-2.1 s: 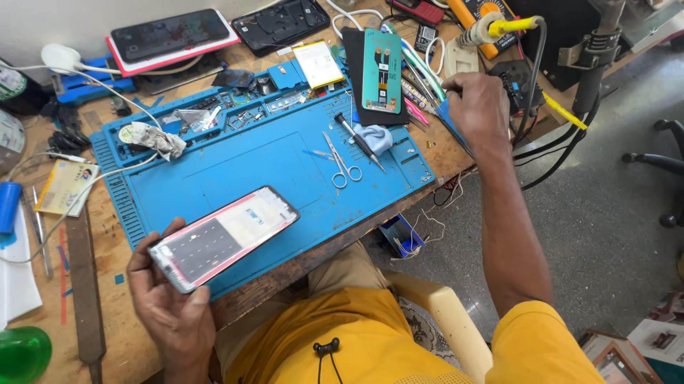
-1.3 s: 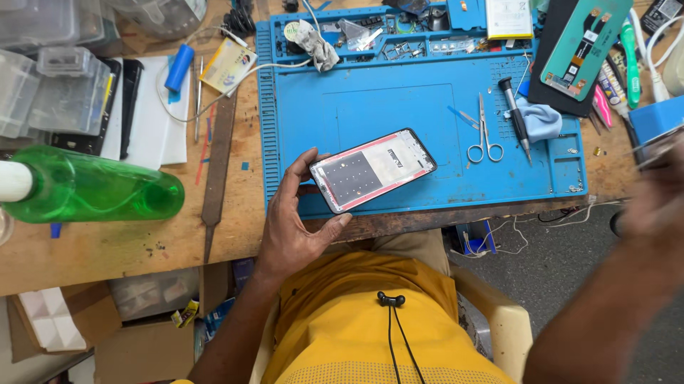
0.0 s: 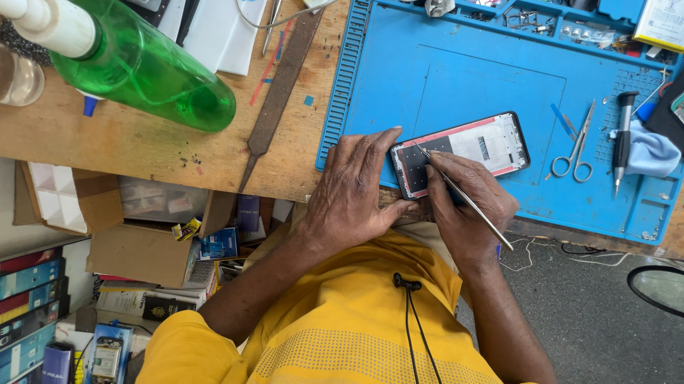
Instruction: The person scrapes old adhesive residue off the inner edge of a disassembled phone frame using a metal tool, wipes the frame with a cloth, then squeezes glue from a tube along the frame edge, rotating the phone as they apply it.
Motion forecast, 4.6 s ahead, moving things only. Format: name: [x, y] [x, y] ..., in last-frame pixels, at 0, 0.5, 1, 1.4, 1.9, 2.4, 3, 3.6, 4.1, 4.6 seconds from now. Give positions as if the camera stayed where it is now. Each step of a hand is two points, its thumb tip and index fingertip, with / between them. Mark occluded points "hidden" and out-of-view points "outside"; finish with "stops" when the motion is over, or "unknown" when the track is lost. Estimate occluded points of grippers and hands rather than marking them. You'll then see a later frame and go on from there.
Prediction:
metal tweezers: [467, 198] [469, 166] [535, 111] [600, 83] [579, 147] [574, 150] [566, 152] [465, 188] [482, 181] [470, 203]
left hand: [410, 209]/[395, 127] [409, 207]/[393, 126] [415, 205]/[395, 125] [417, 204]/[398, 131] [419, 207]/[400, 132] [422, 209]/[402, 135] [423, 207]/[404, 135] [427, 211]/[400, 116] [419, 209]/[401, 118] [420, 211]/[401, 120]
right hand: [432, 170]/[436, 155] [422, 152]/[426, 141] [468, 114]/[479, 106] [531, 94]/[541, 89] [527, 119]/[536, 120] [520, 125]/[527, 127] [501, 130]/[504, 126] [424, 166]/[432, 163] [431, 168]/[440, 165] [426, 177]/[432, 176]

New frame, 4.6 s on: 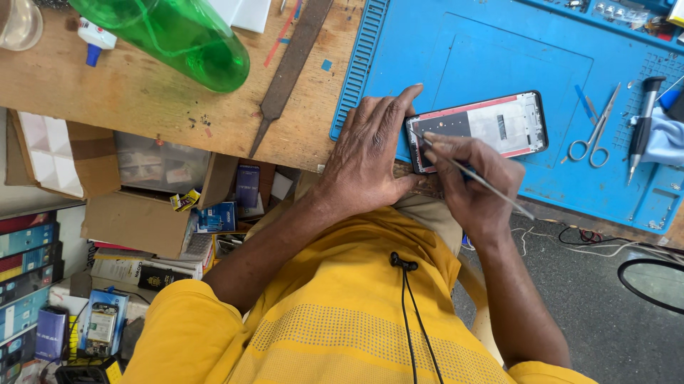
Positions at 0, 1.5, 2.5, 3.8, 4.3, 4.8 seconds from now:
metal tweezers: [476, 177] [496, 140] [483, 159] [571, 148] [578, 158] [599, 130]
left hand: [423, 184]/[415, 84] [420, 179]/[417, 81] [420, 179]/[411, 79] [413, 179]/[420, 112] [419, 182]/[423, 111] [434, 179]/[439, 103]
right hand: [432, 149]/[439, 147] [440, 132]/[449, 133] [438, 133]/[446, 130] [519, 116]/[523, 119] [546, 119]/[552, 123] [551, 101]/[558, 104]

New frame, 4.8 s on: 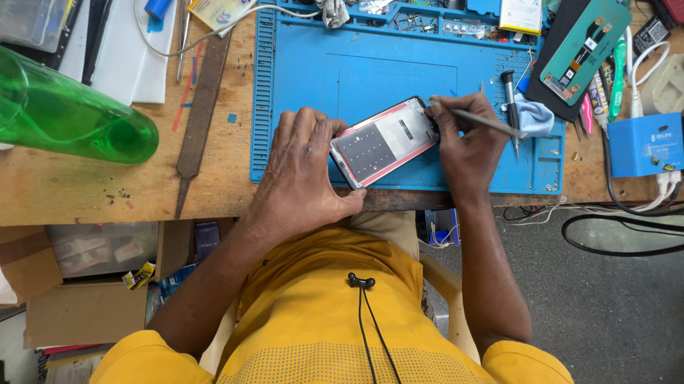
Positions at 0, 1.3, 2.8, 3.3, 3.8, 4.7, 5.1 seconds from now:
phone frame with red edges: [385, 142] [332, 90] [358, 64] [359, 61] [358, 65] [350, 62] [351, 64]
metal tweezers: [477, 118] [466, 135] [413, 116] [418, 91] [424, 74] [444, 110] [436, 106]
left hand: [357, 192]/[340, 125] [300, 48]/[340, 32] [330, 10]/[381, 24] [333, 5]/[382, 22] [333, 8]/[382, 26] [313, 11]/[369, 16] [317, 14]/[373, 18]
right hand: [434, 104]/[440, 105] [422, 120]/[420, 109] [382, 116]/[387, 111] [377, 109]/[384, 102] [374, 104]/[379, 98] [395, 112]/[396, 109] [385, 110]/[388, 108]

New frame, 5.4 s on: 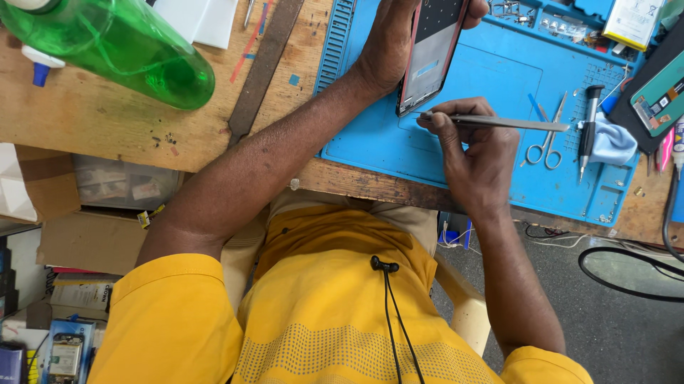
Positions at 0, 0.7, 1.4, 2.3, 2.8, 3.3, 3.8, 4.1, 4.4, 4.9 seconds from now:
phone frame with red edges: [432, 48] [426, 47] [424, 41] [427, 57] [425, 66] [426, 69] [424, 73] stops
metal tweezers: [493, 121] [473, 120] [483, 95] outside outside outside outside outside outside outside
left hand: outside/[469, 2] outside/[457, 4] outside/[460, 3] outside outside outside outside/[463, 2] outside/[463, 5] outside/[461, 7] outside/[469, 9]
right hand: [444, 108]/[445, 106] [428, 111]/[430, 109] [421, 99]/[421, 98] [442, 2]/[440, 3] outside outside outside outside outside outside

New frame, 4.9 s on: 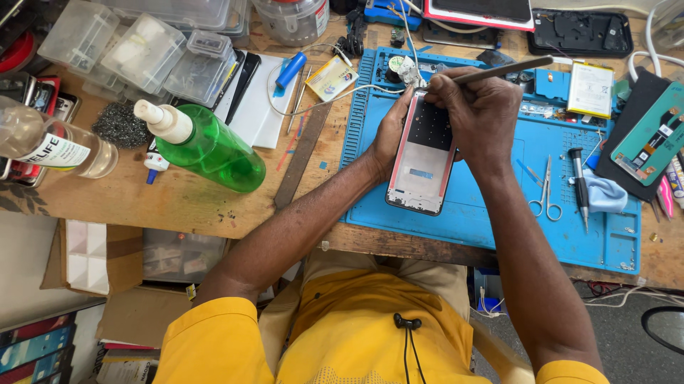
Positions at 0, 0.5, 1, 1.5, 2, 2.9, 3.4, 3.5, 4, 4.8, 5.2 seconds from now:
phone frame with red edges: [423, 151] [424, 151] [426, 152] [429, 147] [434, 137] [419, 134] stops
metal tweezers: [487, 74] [480, 109] [488, 78] [474, 83] [507, 92] [443, 142] [443, 142] [442, 144] [437, 143] [431, 148] [418, 153]
left hand: [409, 85]/[452, 102] [410, 83]/[451, 97] [409, 90]/[452, 106] [406, 84]/[449, 98] [389, 86]/[434, 70] [380, 99]/[418, 84] stops
right hand: [432, 79]/[435, 77] [430, 102]/[432, 101] [436, 78]/[439, 77] [429, 79]/[431, 79] [452, 80]/[449, 76] [409, 118]/[406, 111] [408, 116]/[405, 110] [406, 117]/[404, 110] [403, 118]/[402, 113] [401, 121]/[401, 111] [396, 124]/[397, 112]

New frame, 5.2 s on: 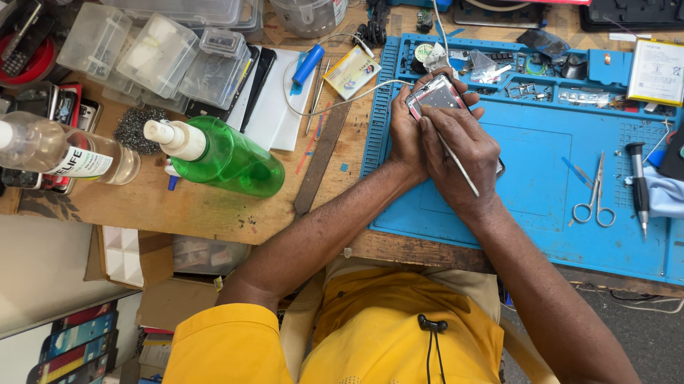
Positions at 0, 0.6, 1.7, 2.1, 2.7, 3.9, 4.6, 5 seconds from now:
phone frame with red edges: [455, 128] [462, 153] [467, 157] [468, 158] [467, 153] [461, 146] stops
metal tweezers: [450, 153] [473, 98] [477, 107] [471, 109] [571, 73] [502, 139] stops
left hand: [404, 85]/[448, 72] [394, 79]/[466, 107] [410, 73]/[480, 91] [414, 76]/[489, 90] [414, 74]/[497, 87] [404, 83]/[461, 82] stops
right hand: [425, 121]/[427, 107] [442, 97]/[440, 84] [459, 98]/[453, 87] [461, 103]/[465, 95] [575, 52]/[539, 35] [470, 115]/[472, 95] stops

